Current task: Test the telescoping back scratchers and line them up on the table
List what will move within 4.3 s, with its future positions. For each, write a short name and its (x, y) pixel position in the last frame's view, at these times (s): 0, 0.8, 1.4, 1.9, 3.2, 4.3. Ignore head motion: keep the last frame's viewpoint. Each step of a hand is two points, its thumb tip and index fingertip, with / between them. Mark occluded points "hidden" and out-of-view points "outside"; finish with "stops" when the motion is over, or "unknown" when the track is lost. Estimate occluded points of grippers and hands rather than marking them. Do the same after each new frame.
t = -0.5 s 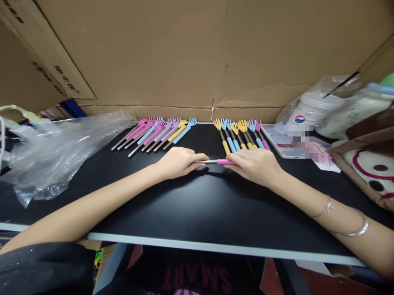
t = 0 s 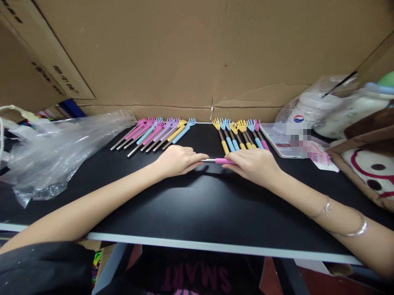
right hand: (222, 165)/(231, 162) (223, 165)/(227, 164) (221, 165)/(224, 174) (220, 168)/(228, 170) (219, 169)/(223, 165) (219, 170)/(219, 165)

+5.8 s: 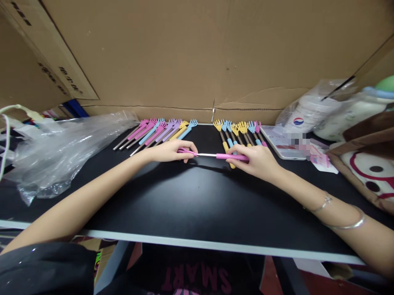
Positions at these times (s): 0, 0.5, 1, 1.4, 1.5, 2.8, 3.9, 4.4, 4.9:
pink telescoping back scratcher: (211, 155) (213, 155) (213, 155) (213, 156) (213, 156) (213, 159) (212, 160) (212, 162) (212, 164)
left hand: (195, 157)/(196, 157) (196, 155)/(196, 155) (198, 155)/(193, 154) (198, 155)/(192, 155) (198, 154)/(192, 155) (195, 153)/(193, 156) (197, 161)/(193, 160) (200, 166)/(194, 166) (203, 166)/(198, 164)
right hand: (228, 159)/(230, 157) (229, 160)/(231, 157) (228, 159)/(230, 157) (228, 160)/(227, 159) (227, 160)/(227, 160) (226, 162)/(227, 164) (225, 164)/(227, 163) (224, 166)/(227, 162) (224, 167)/(227, 163)

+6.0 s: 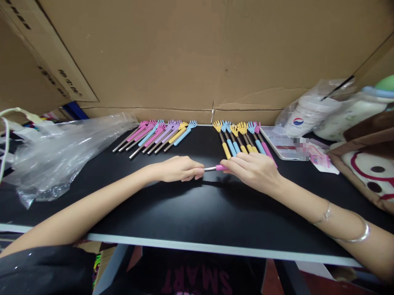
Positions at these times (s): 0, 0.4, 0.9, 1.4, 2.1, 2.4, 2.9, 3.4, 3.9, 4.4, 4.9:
pink telescoping back scratcher: (211, 168) (211, 166) (211, 167) (211, 166) (209, 161) (207, 165) (207, 171) (206, 174) (208, 170) (210, 166) (212, 161)
left hand: (205, 171)/(196, 181) (204, 170)/(195, 176) (204, 171)/(193, 169) (205, 170)/(196, 168) (200, 158)/(200, 159) (200, 160)/(200, 161) (203, 163)/(202, 161) (200, 164)/(209, 160) (200, 162)/(209, 156) stops
right hand: (223, 168)/(226, 163) (223, 167)/(228, 163) (222, 169)/(227, 168) (222, 168)/(227, 167) (225, 167)/(220, 163) (222, 176)/(219, 178) (214, 188)/(211, 185) (213, 210)/(204, 184) (210, 208)/(205, 179) (213, 189)/(210, 181) (220, 175)/(220, 170)

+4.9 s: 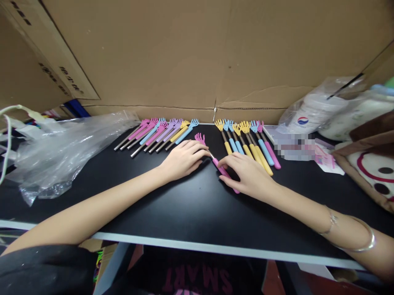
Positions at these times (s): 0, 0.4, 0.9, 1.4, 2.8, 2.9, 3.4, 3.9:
pink telescoping back scratcher: (214, 161) (206, 164) (205, 169) (204, 171) (202, 172) (202, 172) (202, 172) (203, 167)
left hand: (203, 161)/(209, 156) (199, 151)/(198, 151) (196, 159)/(196, 165) (196, 162)/(196, 168) (197, 162)/(196, 169) (197, 163)/(196, 169) (197, 162)/(196, 168) (198, 159)/(201, 168)
right hand: (222, 175)/(222, 169) (229, 169)/(222, 167) (231, 173)/(223, 171) (226, 174)/(220, 172) (224, 173)/(219, 172) (223, 173)/(219, 171) (220, 174)/(219, 172) (224, 167)/(223, 164)

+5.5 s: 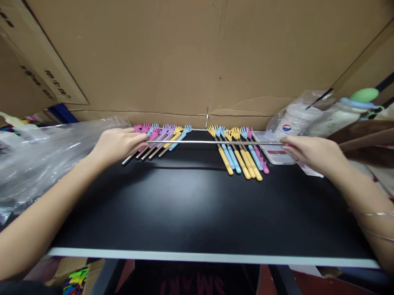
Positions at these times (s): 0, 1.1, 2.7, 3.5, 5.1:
pink telescoping back scratcher: (212, 143) (212, 150) (219, 151) (208, 165) (218, 153)
left hand: (153, 143)/(145, 144) (153, 146)/(148, 145) (144, 150)/(142, 148) (185, 167)/(178, 165) (145, 154)/(139, 151)
right hand: (278, 148)/(281, 149) (273, 156)/(269, 153) unknown

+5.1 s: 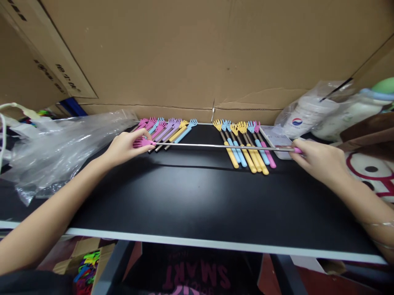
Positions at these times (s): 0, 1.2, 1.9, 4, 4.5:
pink telescoping back scratcher: (224, 147) (224, 151) (225, 155) (218, 142) (216, 146)
left hand: (152, 147)/(146, 144) (170, 150)/(161, 144) (186, 157)/(183, 154) (165, 143)/(157, 143) (156, 133)/(145, 143)
right hand: (291, 152)/(299, 154) (270, 154)/(279, 157) (258, 156)/(263, 160) (279, 148)/(294, 139) (292, 151)/(289, 157)

